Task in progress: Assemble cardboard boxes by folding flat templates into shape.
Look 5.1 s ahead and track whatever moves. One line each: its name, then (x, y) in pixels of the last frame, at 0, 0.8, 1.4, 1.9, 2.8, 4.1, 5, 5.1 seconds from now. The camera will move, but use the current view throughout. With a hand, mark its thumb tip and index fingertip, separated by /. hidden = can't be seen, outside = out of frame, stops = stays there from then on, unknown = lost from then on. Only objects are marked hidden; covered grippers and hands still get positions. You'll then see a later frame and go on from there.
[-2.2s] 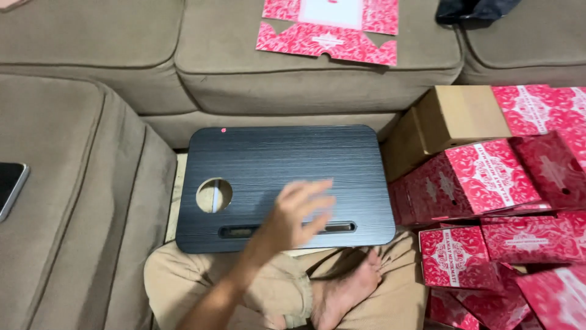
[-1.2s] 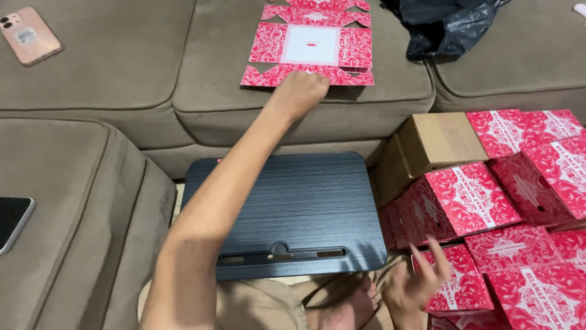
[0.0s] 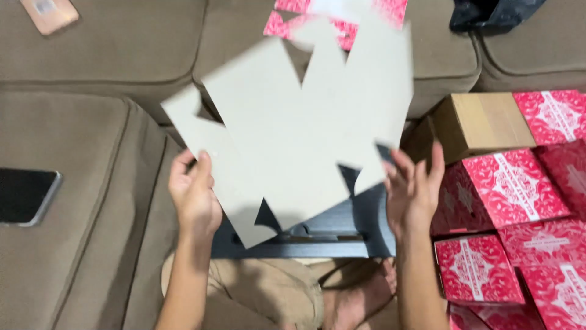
pink patterned cardboard box template: (291, 138) (292, 188) (280, 191) (280, 192) (284, 187) (282, 181) (247, 176) (245, 177)
left hand: (202, 153)/(197, 148) (327, 212)/(320, 187) (332, 211)/(329, 188) (280, 202)/(285, 180) (316, 211)/(305, 188) (277, 218)/(267, 179) (282, 222)/(279, 194) (289, 209)/(285, 182)
right hand: (424, 163)/(438, 147) (366, 188)/(390, 186) (352, 184)/(345, 162) (309, 190)/(324, 164) (327, 168)/(320, 159) (323, 178)/(317, 169) (265, 185)/(279, 157) (265, 184)/(277, 155)

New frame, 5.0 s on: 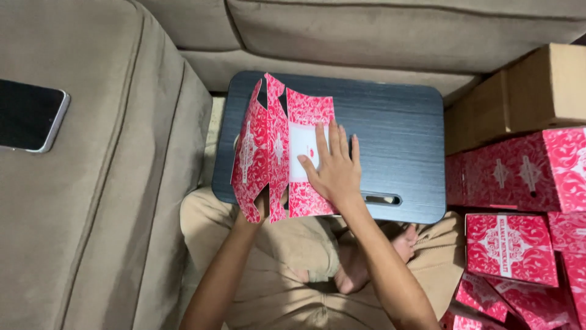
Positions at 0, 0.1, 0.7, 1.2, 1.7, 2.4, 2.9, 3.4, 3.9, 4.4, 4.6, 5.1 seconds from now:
pink patterned cardboard box template: (286, 151) (285, 151) (323, 152) (333, 150) (324, 145) (319, 156) (320, 161) (319, 151) stops
left hand: (312, 198)/(310, 166) (322, 187)/(319, 153) (339, 182)/(332, 153) (326, 178)/(340, 168) (365, 194)/(362, 181) (363, 188)/(355, 175) (369, 187)/(365, 162) (376, 189)/(365, 185) (358, 140)/(369, 127) (344, 136)/(342, 105) (343, 137)/(332, 111) (338, 135)/(333, 116)
right hand: (299, 158)/(318, 125) (300, 156)/(316, 123) (368, 181)/(396, 148) (384, 205)/(376, 194) (376, 208)/(377, 190) (387, 183)/(403, 174) (394, 153)/(398, 130) (393, 130)/(398, 116) (383, 143)/(379, 128) (386, 153)/(393, 122) (383, 127)/(395, 129) (353, 124)/(361, 112)

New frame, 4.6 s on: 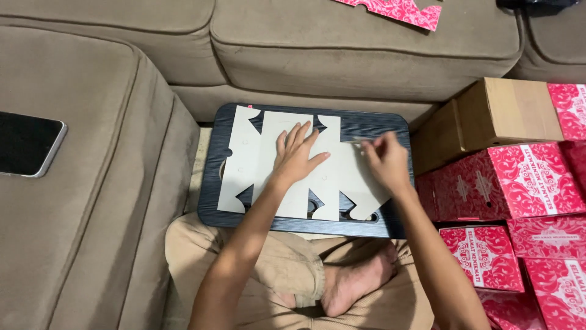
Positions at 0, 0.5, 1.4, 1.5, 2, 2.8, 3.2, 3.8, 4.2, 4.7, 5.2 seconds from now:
pink patterned cardboard box template: (307, 168) (305, 166) (304, 164) (304, 163) (309, 161) (316, 159) (332, 156) (333, 157) (334, 158) (333, 158) (338, 164)
left hand: (328, 155)/(317, 132) (324, 153)/(319, 136) (309, 149)/(312, 140) (310, 150)/(313, 140) (322, 186)/(308, 165) (277, 177)/(286, 163) (291, 220)/(295, 181) (291, 180)/(280, 156) (294, 186)/(312, 179) (304, 179)/(303, 193) (291, 149)/(285, 126)
right hand: (365, 145)/(376, 147) (337, 143)/(345, 132) (337, 211)/(323, 188) (331, 205)/(323, 190) (333, 176)/(343, 165) (322, 199)/(305, 172) (342, 189)/(327, 182) (319, 173)/(333, 156) (323, 172)/(305, 153) (339, 117)/(335, 128) (333, 133)/(339, 131)

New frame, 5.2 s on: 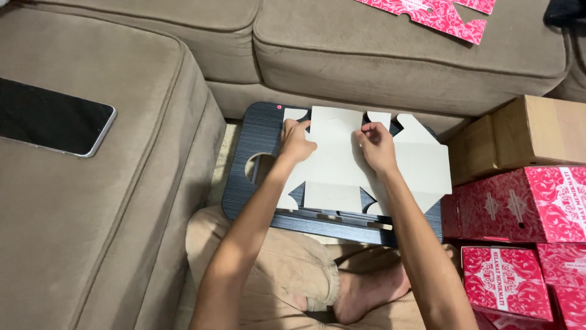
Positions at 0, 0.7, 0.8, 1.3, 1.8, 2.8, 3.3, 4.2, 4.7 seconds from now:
pink patterned cardboard box template: (359, 163) (356, 165) (356, 164) (356, 163) (357, 166) (355, 161) (352, 158) (300, 186) (286, 176)
left hand: (314, 146)/(309, 123) (318, 148)/(328, 137) (321, 154)/(330, 137) (302, 142)/(277, 113) (305, 150)/(285, 124) (275, 153)/(288, 150) (273, 164)/(285, 147) (324, 286)/(324, 294) (344, 160)/(346, 148)
right hand: (356, 133)/(362, 131) (339, 161)/(326, 142) (331, 160)/(328, 140) (338, 141)/(344, 122) (305, 137)/(310, 124) (300, 153)/(294, 148) (307, 153)/(301, 131) (386, 212)/(390, 186) (359, 160)/(361, 134)

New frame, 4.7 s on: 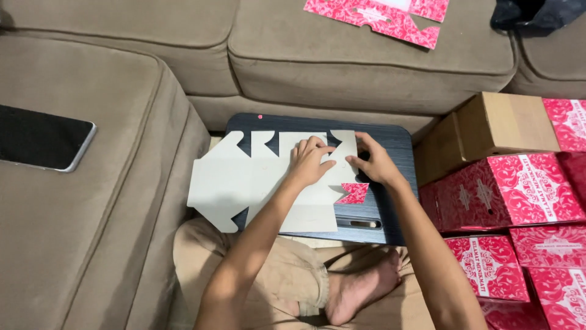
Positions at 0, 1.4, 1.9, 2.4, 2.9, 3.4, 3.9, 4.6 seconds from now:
pink patterned cardboard box template: (277, 182) (303, 201) (331, 208) (332, 207) (331, 210) (331, 211) (321, 200) (291, 156)
left hand: (332, 162)/(334, 151) (332, 139)/(322, 140) (313, 146)/(315, 136) (312, 150)/(324, 125) (327, 142)/(329, 141) (313, 154)/(328, 150) (324, 164)/(316, 139) (320, 188)/(328, 184)
right hand: (346, 162)/(347, 137) (379, 186)/(383, 173) (363, 160)/(375, 155) (365, 150)/(392, 132) (387, 151)/(384, 136) (369, 169)/(369, 156) (382, 154)/(390, 142) (379, 183)/(375, 177)

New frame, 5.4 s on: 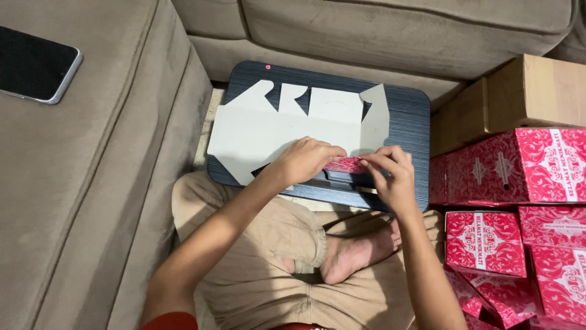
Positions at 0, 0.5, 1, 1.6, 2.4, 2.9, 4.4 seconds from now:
pink patterned cardboard box template: (300, 134) (305, 131) (306, 133) (302, 136) (354, 125) (342, 145) (397, 138)
left hand: (337, 157)/(342, 159) (336, 156)/(342, 162) (339, 161)/(345, 167) (336, 112)/(335, 144) (356, 187)/(354, 165) (339, 196)/(343, 187) (339, 164)/(358, 154)
right hand: (363, 160)/(361, 157) (357, 162)/(355, 159) (355, 164)/(353, 159) (347, 183)/(356, 186) (399, 197)/(393, 196) (398, 212)/(404, 218) (369, 194)/(381, 187)

